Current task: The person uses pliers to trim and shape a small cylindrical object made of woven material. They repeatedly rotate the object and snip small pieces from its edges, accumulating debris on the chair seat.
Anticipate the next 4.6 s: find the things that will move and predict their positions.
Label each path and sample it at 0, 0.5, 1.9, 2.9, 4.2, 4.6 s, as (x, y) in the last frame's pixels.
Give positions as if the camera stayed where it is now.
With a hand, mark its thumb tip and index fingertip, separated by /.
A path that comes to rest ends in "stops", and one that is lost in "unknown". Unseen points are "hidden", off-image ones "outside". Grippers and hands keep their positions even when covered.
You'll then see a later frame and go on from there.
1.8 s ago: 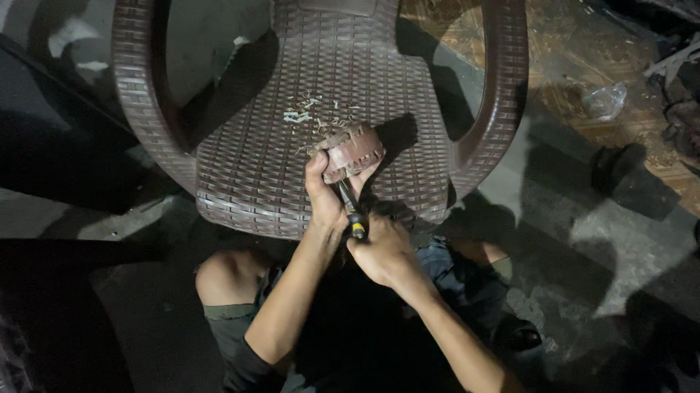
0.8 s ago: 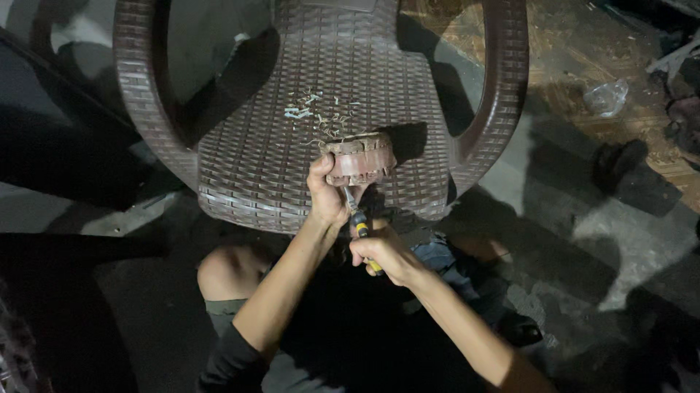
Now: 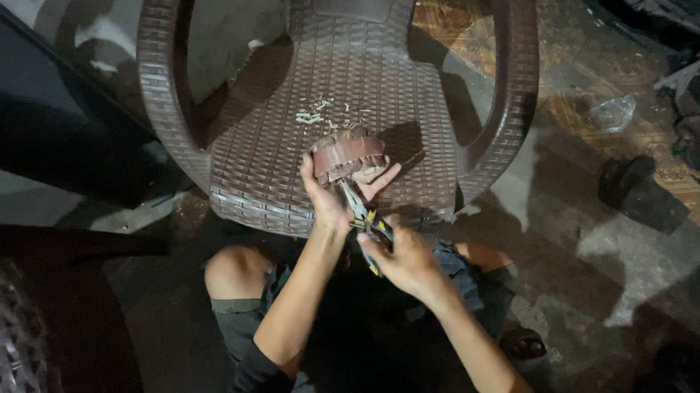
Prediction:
reddish-brown cylindrical ring with woven edges: (349, 156) (351, 154) (355, 153) (346, 167) (364, 170) (358, 160)
long-nose pliers with yellow and gray handles: (366, 223) (388, 226) (384, 194) (378, 234) (381, 221) (378, 216)
left hand: (299, 155)/(358, 135) (296, 149)/(364, 135) (314, 145)/(363, 135) (294, 160)/(362, 135) (318, 151)/(367, 144) (317, 149)/(360, 140)
right hand: (359, 239)/(383, 217) (401, 246)/(392, 228) (390, 224)/(401, 206) (390, 236)/(355, 253) (373, 224)/(386, 236) (369, 228)/(389, 234)

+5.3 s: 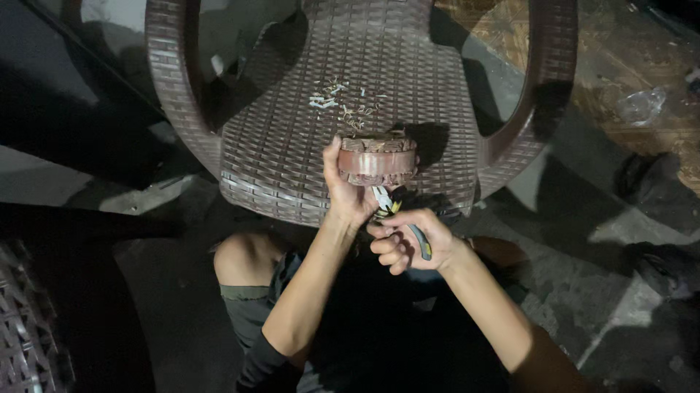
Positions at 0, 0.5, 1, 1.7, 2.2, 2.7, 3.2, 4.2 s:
reddish-brown cylindrical ring with woven edges: (377, 160) (374, 151) (371, 149) (369, 145) (380, 149) (387, 167) (386, 160) (391, 170)
long-nose pliers with yellow and gray handles: (393, 214) (386, 208) (385, 204) (387, 203) (423, 210) (435, 224) (445, 161) (442, 163)
left hand: (330, 137)/(383, 132) (332, 133)/(379, 129) (329, 134)/(371, 128) (323, 131)/(372, 122) (337, 126)/(393, 120) (349, 162)/(399, 127) (352, 161)/(389, 123) (369, 166)/(382, 127)
right hand: (383, 221)/(393, 232) (377, 223)/(397, 228) (379, 221)/(390, 233) (383, 218)/(410, 199) (409, 225)/(407, 219) (430, 241)/(418, 230) (443, 171)/(432, 175) (434, 168)/(404, 159)

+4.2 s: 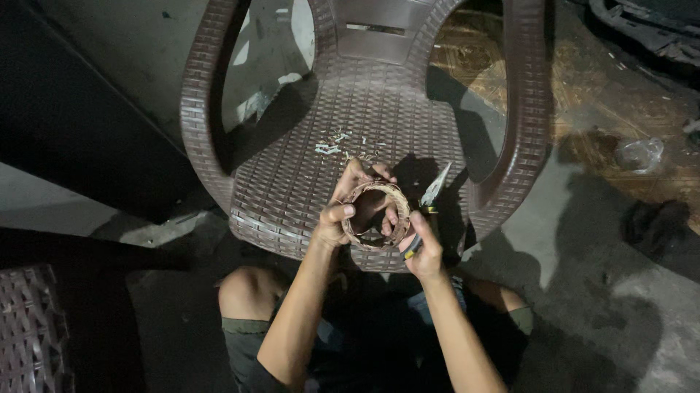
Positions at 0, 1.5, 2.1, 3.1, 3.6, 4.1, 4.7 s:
reddish-brown cylindrical ring with woven edges: (375, 215) (387, 192) (381, 190) (385, 190) (383, 188) (382, 188) (391, 180)
long-nose pliers with yellow and gray handles: (425, 210) (429, 198) stops
left hand: (350, 211)/(364, 177) (348, 173)/(352, 159) (351, 178)/(357, 169) (368, 174)/(383, 153) (374, 172)/(378, 156) (369, 168)/(373, 157) (379, 200)/(356, 147)
right hand: (417, 214)/(390, 205) (419, 192)/(408, 184) (414, 188)/(403, 184) (412, 190)/(411, 185) (410, 187)/(408, 183) (409, 187)/(407, 183) (425, 182)/(404, 170)

